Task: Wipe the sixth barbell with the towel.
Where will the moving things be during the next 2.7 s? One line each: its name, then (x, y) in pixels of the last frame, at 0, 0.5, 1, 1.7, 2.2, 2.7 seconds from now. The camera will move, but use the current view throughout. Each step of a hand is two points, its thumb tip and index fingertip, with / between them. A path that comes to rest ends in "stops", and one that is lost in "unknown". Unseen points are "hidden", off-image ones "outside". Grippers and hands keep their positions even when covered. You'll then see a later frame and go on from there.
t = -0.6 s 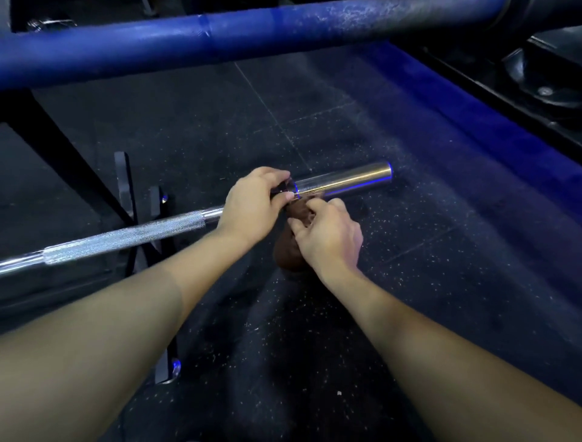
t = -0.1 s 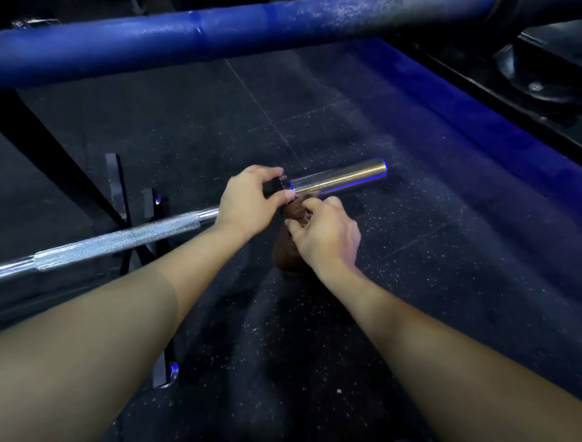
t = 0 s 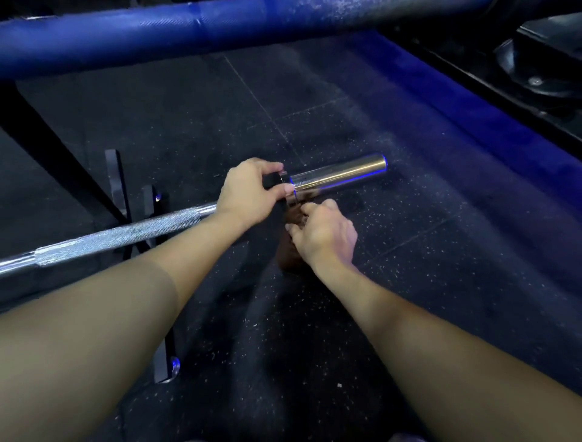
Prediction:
brown towel: (291, 239) (332, 260) outside hidden hidden outside
left hand: (291, 182)/(280, 159) (294, 186)/(286, 170) outside unknown
right hand: (289, 219)/(298, 212) (327, 236)/(340, 222) outside unknown

